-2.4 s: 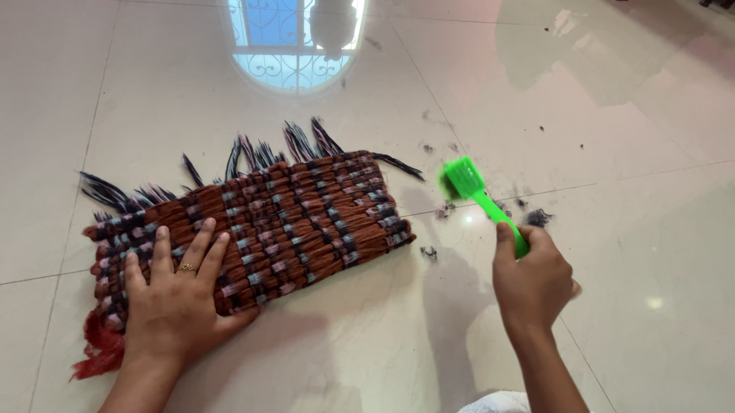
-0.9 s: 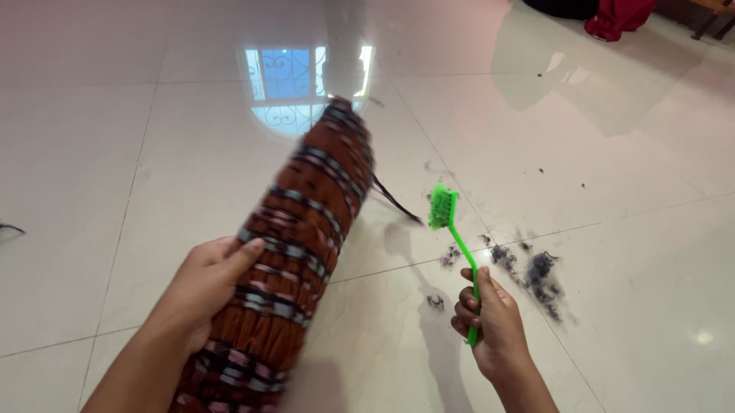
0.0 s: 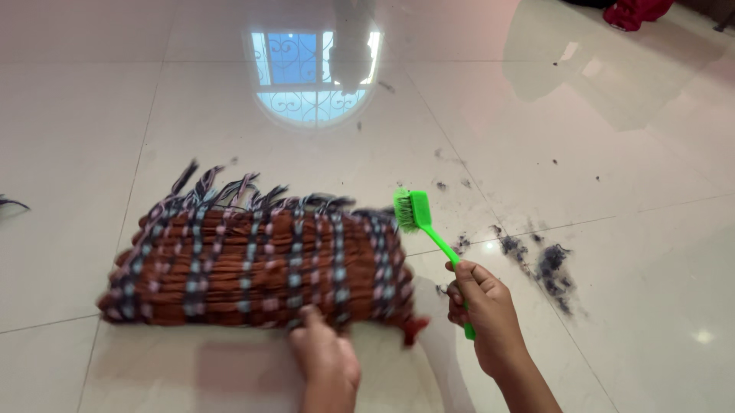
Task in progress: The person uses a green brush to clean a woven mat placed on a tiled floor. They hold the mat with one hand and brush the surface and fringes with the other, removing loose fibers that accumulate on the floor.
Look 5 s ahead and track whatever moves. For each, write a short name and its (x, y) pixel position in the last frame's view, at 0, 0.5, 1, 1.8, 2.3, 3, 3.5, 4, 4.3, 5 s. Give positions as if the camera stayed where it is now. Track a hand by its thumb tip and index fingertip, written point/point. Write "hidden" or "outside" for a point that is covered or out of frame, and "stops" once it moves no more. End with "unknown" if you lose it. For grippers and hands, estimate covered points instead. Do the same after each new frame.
green scrub brush: (439, 241) (396, 265) (382, 263) (314, 342) (430, 291) (408, 257) (396, 260) (368, 262) (288, 285) (238, 319)
folded brown woven mat with fringe: (262, 264) (280, 268) (302, 277) (310, 268) (307, 267) (309, 269) (307, 273) (308, 280) (313, 286) (318, 290)
left hand: (307, 308)/(316, 319) (164, 311)/(135, 304) (240, 393)/(188, 329) (244, 387)/(213, 314) (247, 386)/(215, 316) (239, 373)/(217, 315) (235, 373)/(220, 334) (205, 371)/(211, 356) (189, 335)/(180, 336) (207, 352)/(218, 348)
right hand: (459, 262)/(444, 271) (417, 285)/(422, 282) (401, 294)/(401, 292) (358, 362)/(357, 355) (465, 305)/(467, 296) (428, 279)/(444, 274) (413, 281)/(426, 262) (387, 284)/(393, 274) (318, 324)/(319, 303) (291, 347)/(282, 333)

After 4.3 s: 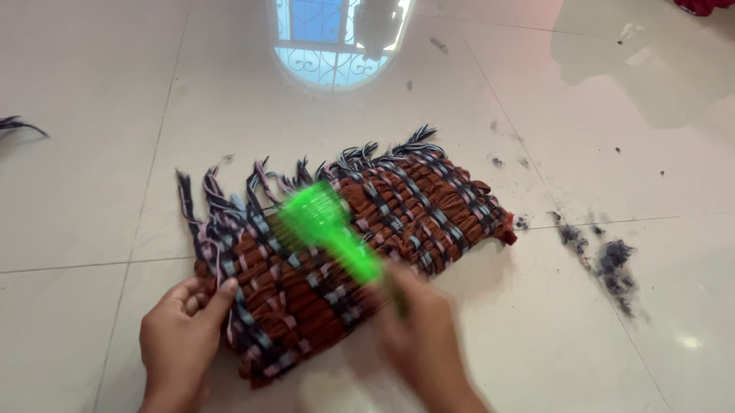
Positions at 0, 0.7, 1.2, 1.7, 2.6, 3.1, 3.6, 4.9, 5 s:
green scrub brush: (343, 244) (288, 273) (328, 282) (455, 215) (378, 293) (476, 248) (438, 250) (553, 214) (563, 223)
folded brown woven mat with fringe: (354, 250) (360, 255) (358, 253) (294, 270) (271, 262) (268, 263) (244, 285) (275, 275) (292, 271)
left hand: (230, 283)/(218, 283) (249, 302)/(256, 300) (237, 287)/(243, 289) (166, 275)/(88, 261) (280, 321)/(260, 253) (312, 326)/(306, 257) (291, 294)/(264, 300) (367, 271)/(319, 215) (390, 253)/(349, 207)
right hand: (373, 287)/(374, 267) (340, 307)/(330, 292) (377, 300)/(374, 281) (485, 243)/(493, 226) (425, 308)/(415, 292) (513, 266)/(516, 257) (482, 262)/(482, 253) (581, 243)/(584, 229) (599, 247)/(591, 238)

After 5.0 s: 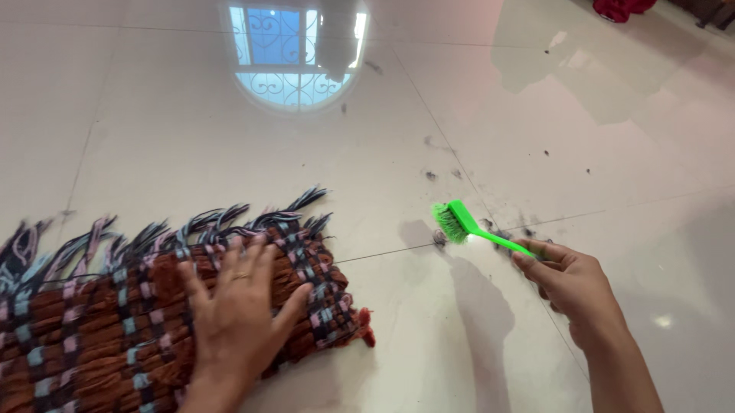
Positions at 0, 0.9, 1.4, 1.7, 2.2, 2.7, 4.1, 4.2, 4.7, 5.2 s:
green scrub brush: (485, 235) (469, 275) (462, 278) (462, 279) (460, 276) (477, 263) (469, 272) (473, 273) (475, 271) (460, 266)
folded brown woven mat with fringe: (164, 325) (182, 313) stops
left hand: (307, 284)/(265, 239) (417, 253)/(411, 235) (399, 258)/(394, 254) (412, 246)/(410, 237) (410, 249)/(411, 248) (397, 249)/(401, 262) (415, 257)/(407, 257) (406, 257)/(398, 256) (433, 239)/(427, 224) (425, 238)/(425, 229)
right hand: (516, 257)/(512, 248) (493, 281)/(483, 288) (474, 283)/(466, 294) (479, 283)/(468, 292) (477, 281)/(466, 285) (496, 273)/(483, 281) (478, 274)/(466, 289) (481, 273)/(470, 287) (483, 273)/(472, 285) (468, 270)/(457, 281)

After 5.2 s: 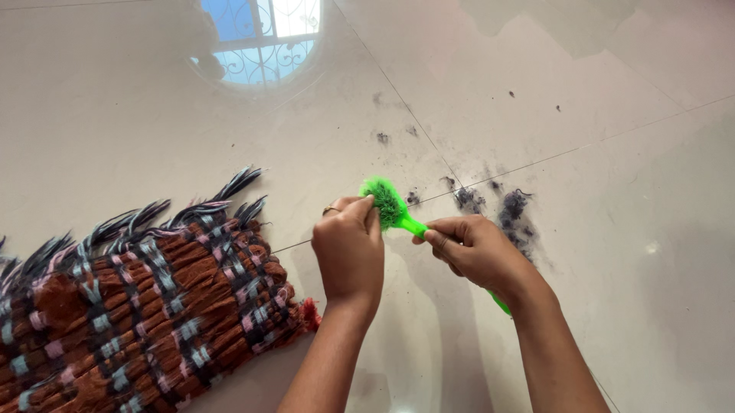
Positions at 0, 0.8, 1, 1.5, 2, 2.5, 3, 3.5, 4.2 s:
green scrub brush: (423, 232) (447, 216) (444, 211) (404, 227) (401, 237) stops
folded brown woven mat with fringe: (115, 317) (115, 317) (115, 317) (115, 317) (115, 317) (111, 328) (124, 328) (134, 329) (126, 332)
left hand: (373, 207)/(373, 197) (358, 232)/(358, 223) (352, 229)/(354, 224) (314, 218)/(328, 212) (311, 224)/(318, 223) (88, 313)/(52, 284) (86, 355)/(3, 306) (100, 346)/outside (95, 347)/outside
right hand: (425, 236)/(415, 249) (458, 225)/(449, 232) (451, 214)/(444, 217) (405, 233)/(406, 224) (395, 218)/(401, 218) (198, 321)/(199, 288) (156, 298)/(177, 235) (155, 299)/(180, 237) (153, 304)/(179, 240)

